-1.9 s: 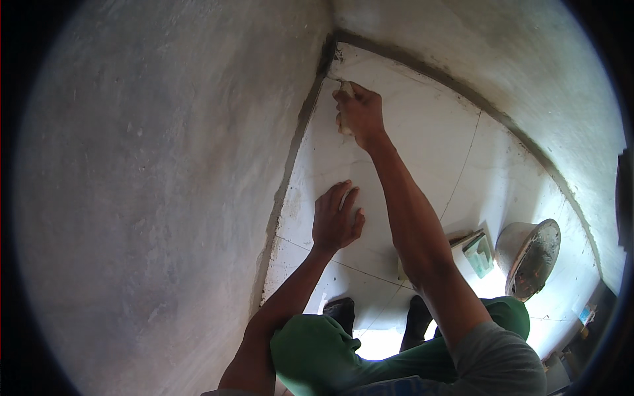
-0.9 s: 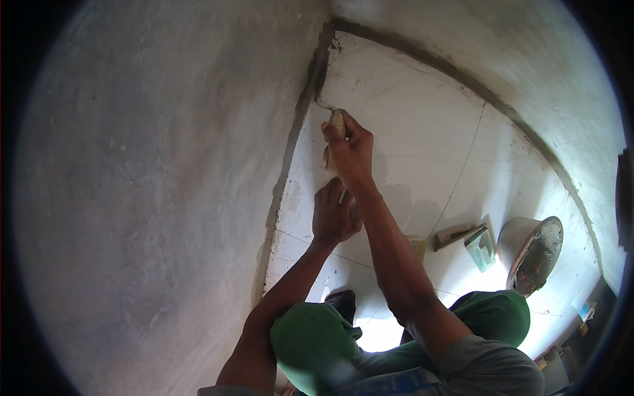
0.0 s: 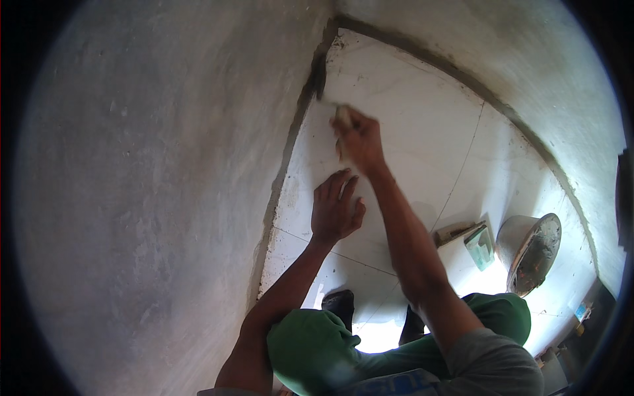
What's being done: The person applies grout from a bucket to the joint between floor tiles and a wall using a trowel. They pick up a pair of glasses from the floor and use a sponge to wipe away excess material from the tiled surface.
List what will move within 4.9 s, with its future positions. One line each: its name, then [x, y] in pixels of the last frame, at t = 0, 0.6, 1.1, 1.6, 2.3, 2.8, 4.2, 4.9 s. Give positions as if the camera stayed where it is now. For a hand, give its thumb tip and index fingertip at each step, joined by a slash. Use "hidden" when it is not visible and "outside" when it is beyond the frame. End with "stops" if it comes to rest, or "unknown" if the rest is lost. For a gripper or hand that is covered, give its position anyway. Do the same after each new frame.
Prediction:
pointed trowel with wooden handle: [330, 103] [327, 111] [310, 136] [300, 136] [471, 147] [540, 266] [395, 234] [296, 163]
left hand: [361, 200]/[356, 178] [365, 203]/[352, 178] [345, 235]/[342, 217] [340, 236]/[334, 216] [343, 229]/[339, 211] [330, 214]/[328, 200] [321, 263]/[320, 249] [329, 363]/[341, 356]
right hand: [334, 120]/[332, 123] [325, 128]/[325, 132] [308, 154]/[310, 147] [300, 154]/[300, 148] [489, 171]/[503, 148] [545, 279]/[547, 281] [409, 246]/[410, 246] [297, 175]/[302, 177]

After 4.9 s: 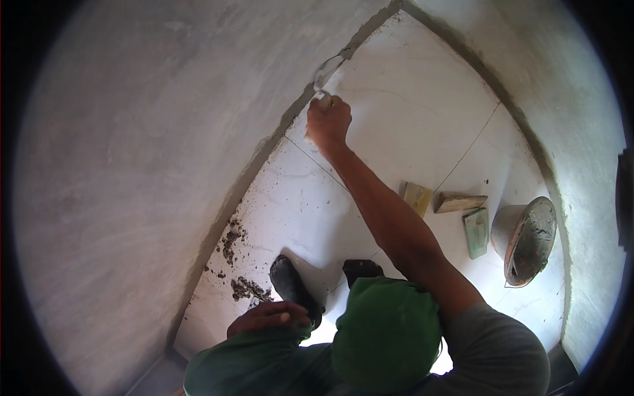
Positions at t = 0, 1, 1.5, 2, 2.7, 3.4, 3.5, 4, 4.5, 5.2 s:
pointed trowel with wooden handle: [320, 91] [336, 85] [330, 87] [315, 102] [324, 92] [332, 107] [325, 114] [317, 99] [312, 117] [295, 109]
left hand: [287, 314]/[302, 312] [264, 287]/[273, 286] [266, 289]/[275, 286] [267, 289]/[273, 286] [266, 289]/[274, 285] [266, 284]/[273, 281] [265, 285]/[273, 282] [267, 284]/[273, 281] [267, 284]/[274, 281] [268, 293]/[275, 291]
right hand: [316, 101]/[320, 107] [336, 94]/[334, 101] [327, 94]/[323, 100] [310, 112]/[308, 116] [320, 103]/[316, 107] [333, 118]/[329, 123] [322, 122]/[320, 128] [309, 110]/[308, 116] [306, 128]/[306, 130] [290, 120]/[292, 122]

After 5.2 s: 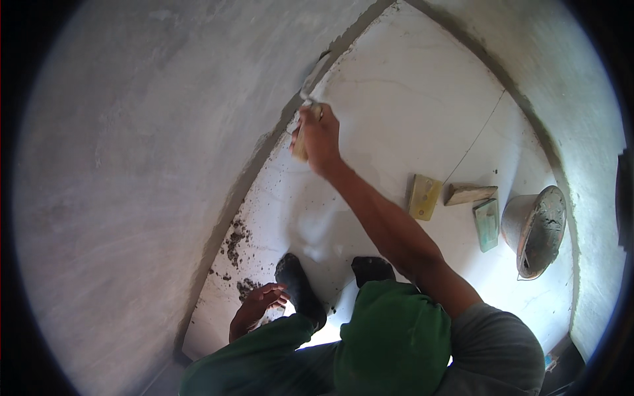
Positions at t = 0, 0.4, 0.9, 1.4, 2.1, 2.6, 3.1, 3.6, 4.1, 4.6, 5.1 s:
pointed trowel with wooden handle: [307, 98] [331, 87] [330, 160] [550, 261] [536, 246] [537, 250] [331, 147] [279, 151] [309, 119] [303, 133] [290, 137]
left hand: [279, 291]/[286, 288] [278, 292]/[284, 288] [284, 279]/[288, 273] [301, 217]/[304, 210] [317, 233]/[319, 224] [316, 237]/[317, 228] [250, 282]/[249, 275] [265, 330]/[271, 325] [257, 325]/[263, 318] stops
right hand: [303, 109]/[304, 111] [326, 93]/[325, 97] [340, 180]/[347, 176] [554, 274]/[554, 271] [544, 251]/[546, 248] [535, 263]/[527, 256] [330, 160]/[332, 165] [275, 166]/[282, 166] [304, 133]/[307, 135] [298, 146]/[300, 149] [285, 153]/[288, 153]

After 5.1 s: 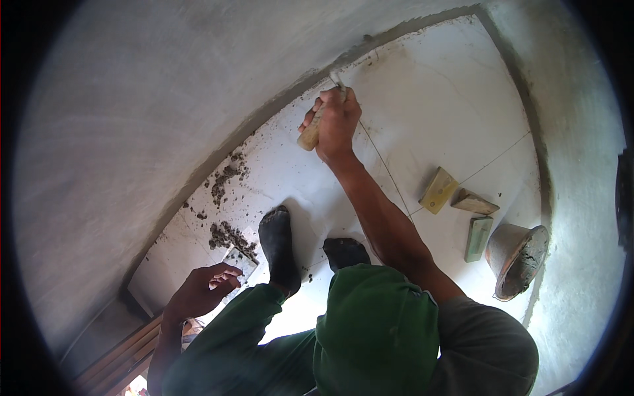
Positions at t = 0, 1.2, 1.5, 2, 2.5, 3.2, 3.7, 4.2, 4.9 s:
pointed trowel with wooden handle: [337, 82] [320, 86] [341, 86] [307, 97] [309, 99] [299, 104] [307, 105] [325, 81] [382, 46]
left hand: [236, 281]/[241, 276] [238, 284]/[242, 279] [237, 281]/[242, 274] [235, 284]/[240, 278] [234, 285]/[238, 279] [240, 280]/[246, 275] [238, 283]/[245, 276] [240, 279]/[245, 272] [244, 271]/[249, 264]
right hand: [326, 95]/[327, 97] [310, 95]/[310, 98] [330, 91]/[329, 95] [295, 103]/[294, 107] [301, 107]/[300, 110] [290, 115]/[290, 119] [297, 117]/[297, 119] [317, 95]/[316, 98] [373, 52]/[370, 55]

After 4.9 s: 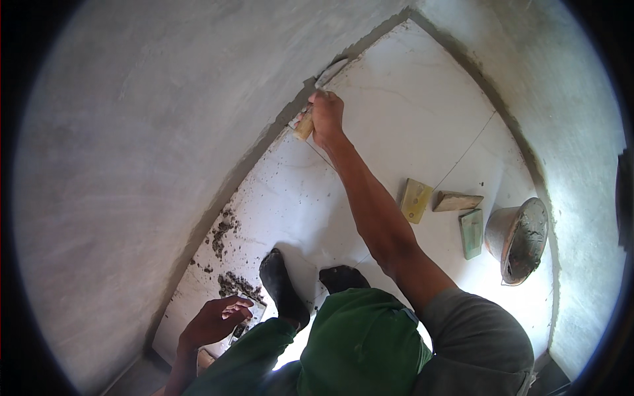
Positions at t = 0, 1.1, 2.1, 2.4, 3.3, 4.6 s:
pointed trowel with wooden handle: [319, 87] [450, 265] [446, 253] hidden hidden hidden
rectangular wooden float: [458, 202] [458, 202] [439, 141] [419, 81] [395, 29] [407, 25]
left hand: [246, 312]/[251, 306] [331, 239]/[330, 230] [339, 175]/[342, 169] [363, 130]/[362, 117] [362, 138]/[358, 126] [357, 137]/[350, 128]
right hand: [314, 94]/[313, 98] [447, 266]/[452, 261] [450, 132]/[446, 123] [430, 76]/[420, 73] [410, 24]/[408, 31] [417, 21]/[412, 22]

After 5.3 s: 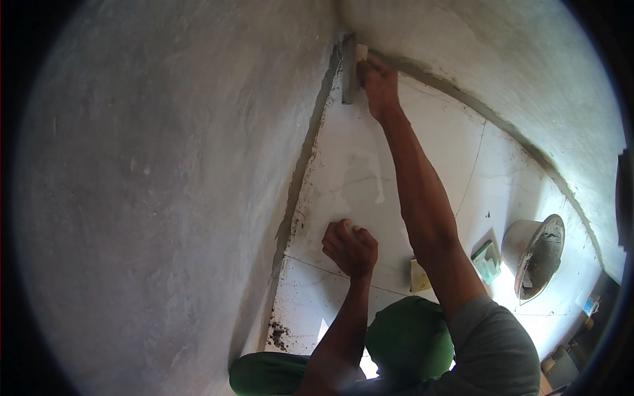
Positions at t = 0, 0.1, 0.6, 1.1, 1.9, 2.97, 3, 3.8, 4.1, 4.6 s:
rectangular wooden float: [351, 68] [357, 75] [351, 70] [358, 72] [342, 107] [319, 168] [315, 174] [340, 109] [308, 192] [361, 68]
left hand: [356, 229]/[346, 222] [356, 230]/[346, 222] [360, 229]/[350, 222] [359, 228]/[350, 221] [359, 227]/[350, 219] [342, 321]/[342, 314] [333, 333]/[333, 326] [304, 355]/[304, 349] [310, 352]/[311, 346] [311, 351]/[311, 346]
right hand: [355, 58]/[348, 60] [363, 63]/[356, 65] [355, 58]/[355, 63] [360, 63]/[358, 65] [345, 98]/[343, 102] [320, 158]/[322, 161] [319, 164]/[321, 167] [345, 99]/[343, 104] [312, 182]/[317, 181] [362, 56]/[361, 64]

